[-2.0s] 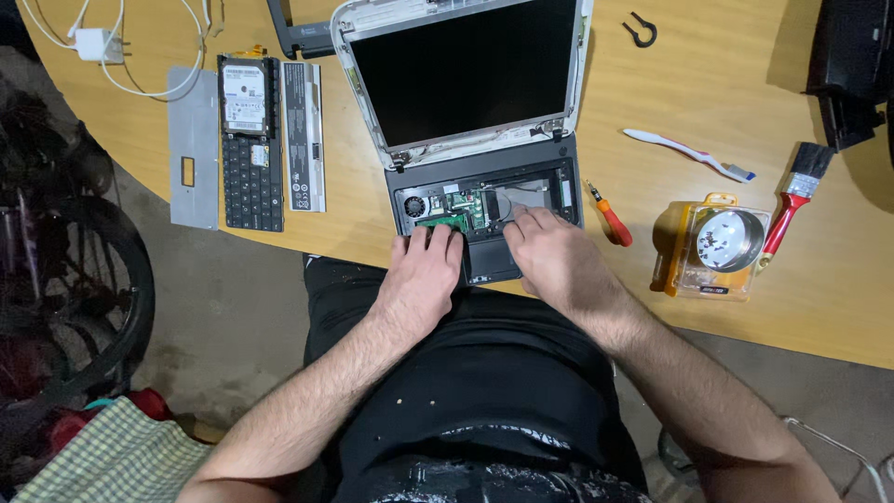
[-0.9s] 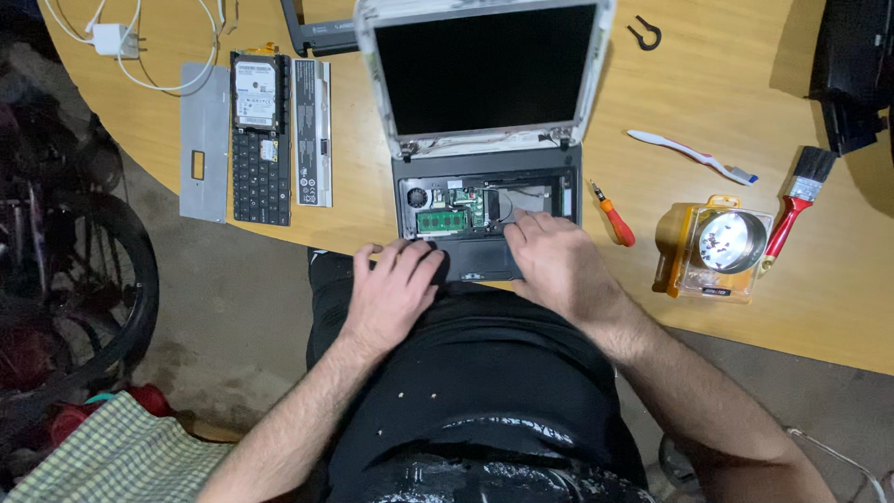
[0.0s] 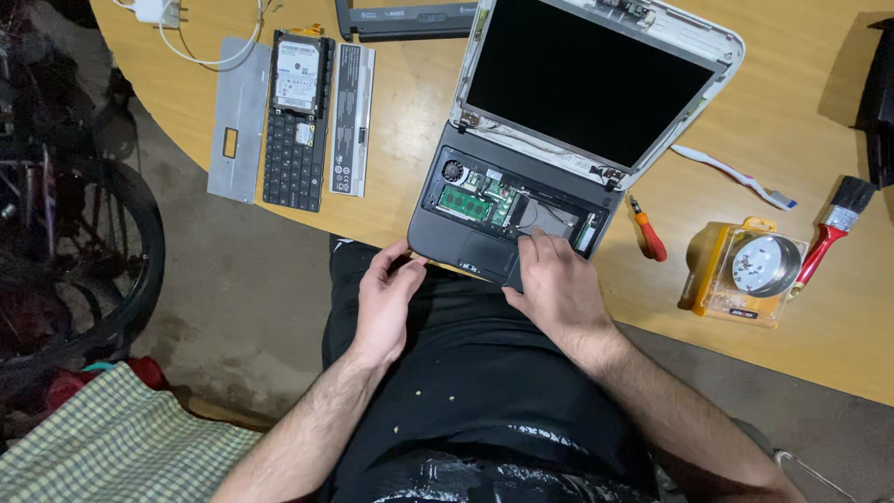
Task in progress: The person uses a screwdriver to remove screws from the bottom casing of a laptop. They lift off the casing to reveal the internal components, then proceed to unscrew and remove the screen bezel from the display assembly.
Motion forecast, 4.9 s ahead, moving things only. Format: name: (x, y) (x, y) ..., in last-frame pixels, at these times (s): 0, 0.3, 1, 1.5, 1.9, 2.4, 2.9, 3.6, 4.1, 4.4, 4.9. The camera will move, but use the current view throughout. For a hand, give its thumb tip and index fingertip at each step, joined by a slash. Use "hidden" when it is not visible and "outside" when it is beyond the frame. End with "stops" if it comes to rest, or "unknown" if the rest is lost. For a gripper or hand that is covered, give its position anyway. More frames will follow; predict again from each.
small orange-handled screwdriver: (648, 232) (648, 232) (657, 228) (587, 231) (434, 181) (415, 167) (393, 187) (410, 185) (409, 194) (405, 197) (407, 212)
left hand: (419, 267)/(408, 242) (415, 255)/(410, 241) (426, 260)/(422, 255) (417, 251)/(421, 242) (418, 233)/(425, 225) (423, 226)/(429, 221) (428, 227)/(429, 222) (432, 248)/(438, 252) (439, 247)/(438, 241) (438, 248)/(441, 240) (428, 244)/(434, 245)
right hand: (512, 292)/(525, 241) (510, 294)/(524, 240) (648, 233)/(657, 222) (575, 242)/(591, 216) (420, 193)/(424, 187) (408, 182)/(422, 174) (396, 208)/(405, 189) (408, 205)/(418, 196) (412, 213)/(421, 199) (409, 219)/(422, 201) (410, 231)/(423, 215)

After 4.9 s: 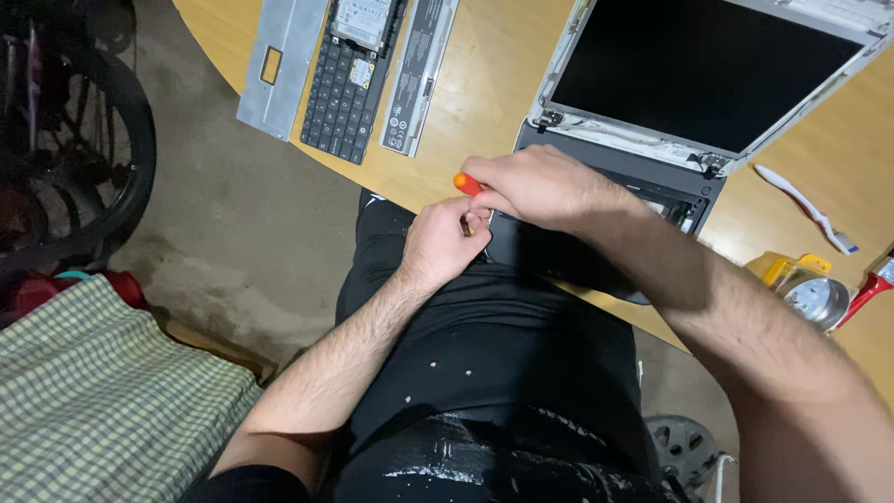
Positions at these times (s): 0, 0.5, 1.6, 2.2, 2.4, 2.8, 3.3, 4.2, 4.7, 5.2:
dark grey palmrest casing: (581, 240) (581, 240) (613, 218) (611, 217) (604, 220) (590, 227) (597, 226) (638, 242) (626, 251) (617, 325)
small orange-handled screwdriver: (471, 186) (474, 168) (708, 208) (711, 303) (702, 302) (708, 307) (715, 309) (755, 332) (758, 342) (784, 367)
left hand: (478, 221)/(481, 222) (485, 225)/(485, 215) (492, 244)/(497, 223) (500, 242)/(493, 227) (498, 236)/(493, 227) (479, 235)/(480, 217) (482, 236)/(484, 216) (516, 245)/(519, 221) (498, 247)/(497, 223) (512, 259)/(525, 265)
right hand: (472, 208)/(487, 192) (474, 192)/(494, 180) (690, 209)/(659, 218) (702, 298)/(695, 288) (695, 300)/(688, 286) (666, 303)/(689, 314) (666, 295)/(684, 289) (709, 308)/(737, 334) (693, 316)/(734, 347) (734, 353)/(756, 365)

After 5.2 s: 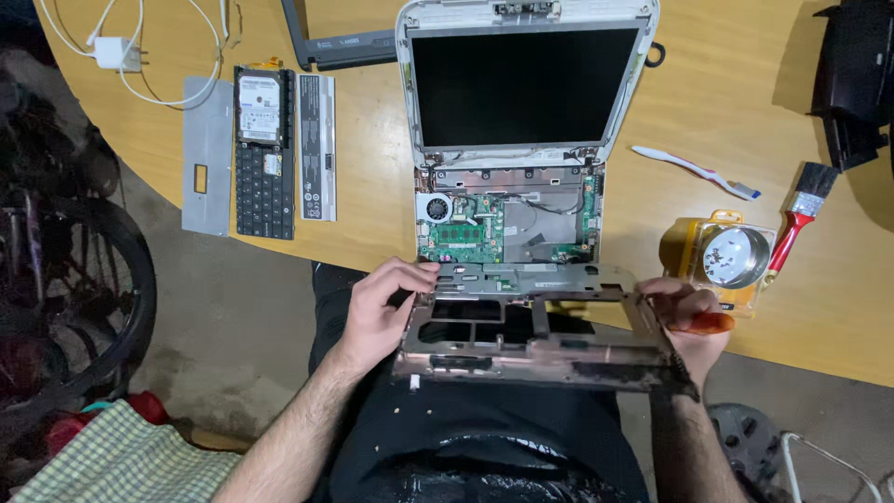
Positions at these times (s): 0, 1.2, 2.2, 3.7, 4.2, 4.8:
dark grey palmrest casing: (539, 324) (527, 291) (515, 277) (533, 239) (526, 247) (535, 343)
small orange-handled screwdriver: (707, 323) (686, 294) (683, 280) (697, 287) (689, 296) (700, 308)
left hand: (429, 288)/(436, 291) (427, 269)/(423, 246) (416, 249)/(415, 230) (417, 262)/(423, 277) (444, 283)/(439, 264) (441, 311)/(432, 319)
right hand: (658, 322)/(686, 328) (626, 284)/(663, 305) (620, 266)/(656, 294) (639, 274)/(676, 298) (627, 285)/(667, 304) (647, 294)/(676, 312)

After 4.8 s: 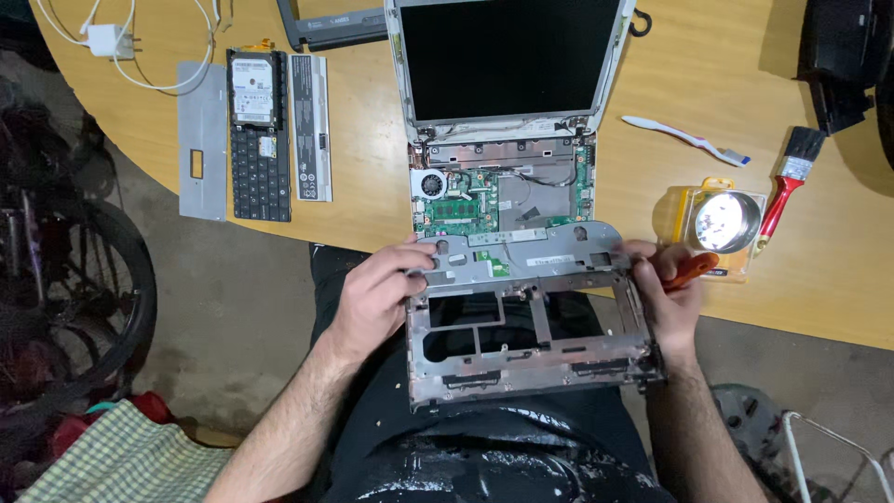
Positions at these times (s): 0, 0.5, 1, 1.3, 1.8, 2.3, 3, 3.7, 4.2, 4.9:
dark grey palmrest casing: (529, 310) (524, 307) (535, 318) (518, 248) (290, 159) (218, 124) (165, 89) (181, 94) stops
small orange-handled screwdriver: (690, 271) (707, 271) (693, 266) (682, 259) (604, 245) (589, 234) (587, 231) (582, 232) (620, 211) (606, 222)
left hand: (436, 279)/(427, 287) (426, 273)/(425, 281) (432, 297)/(445, 271) (428, 296)/(427, 281) (291, 255)/(291, 231) (233, 198)/(238, 195) (193, 169)/(184, 201) (213, 187)/(215, 208) (406, 221)/(401, 209) (408, 205)/(407, 183)
right hand: (638, 261)/(667, 277) (642, 272)/(683, 276) (649, 268)/(673, 272) (638, 264)/(658, 270) (566, 246)/(588, 265) (552, 235)/(573, 253) (553, 230)/(572, 250) (548, 227)/(570, 251) (599, 213)/(616, 207) (586, 221)/(595, 233)

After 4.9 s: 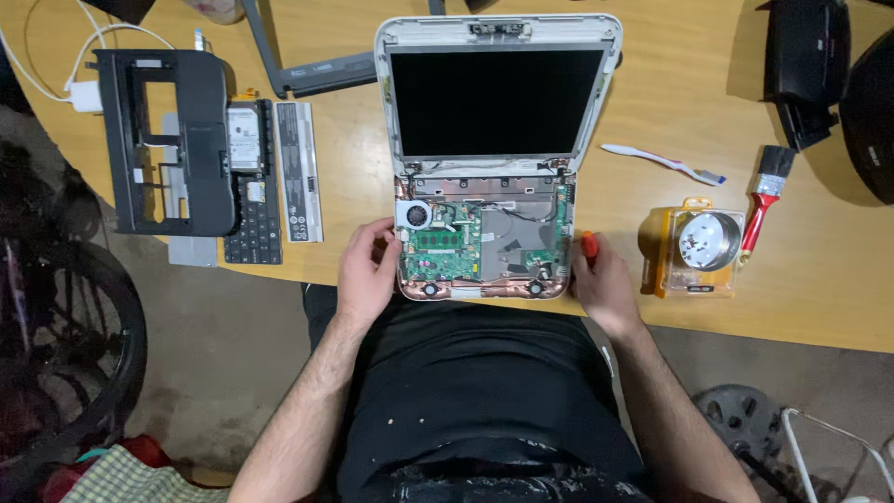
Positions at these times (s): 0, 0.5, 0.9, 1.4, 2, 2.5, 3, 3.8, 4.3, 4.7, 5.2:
left hand: (396, 243)/(393, 221) (468, 230)/(462, 208) (475, 223)/(467, 212) (487, 221)/(484, 219) (406, 196)/(402, 192) (406, 197)/(403, 192) (409, 192)/(403, 190) (412, 201)/(409, 198) (402, 185)/(385, 170) (402, 183)/(392, 172) (409, 176)/(393, 177)

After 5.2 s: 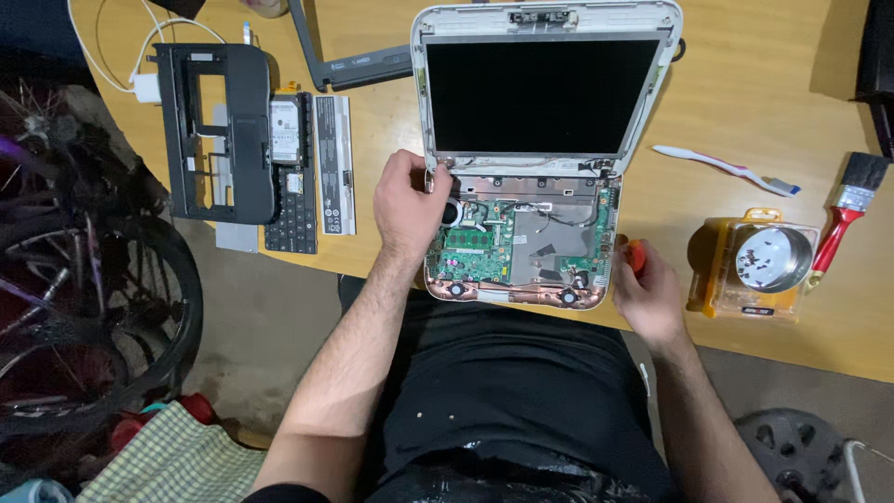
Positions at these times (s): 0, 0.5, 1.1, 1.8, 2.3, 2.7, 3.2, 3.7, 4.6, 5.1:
left hand: (444, 171)/(428, 172) (435, 174)/(427, 166) (457, 212)/(453, 205) (470, 200)/(466, 203) (475, 209)/(487, 207) (476, 205)/(479, 205) (490, 235)/(500, 225) (517, 267)/(506, 220) (526, 274)/(506, 220) (536, 269)/(517, 215)

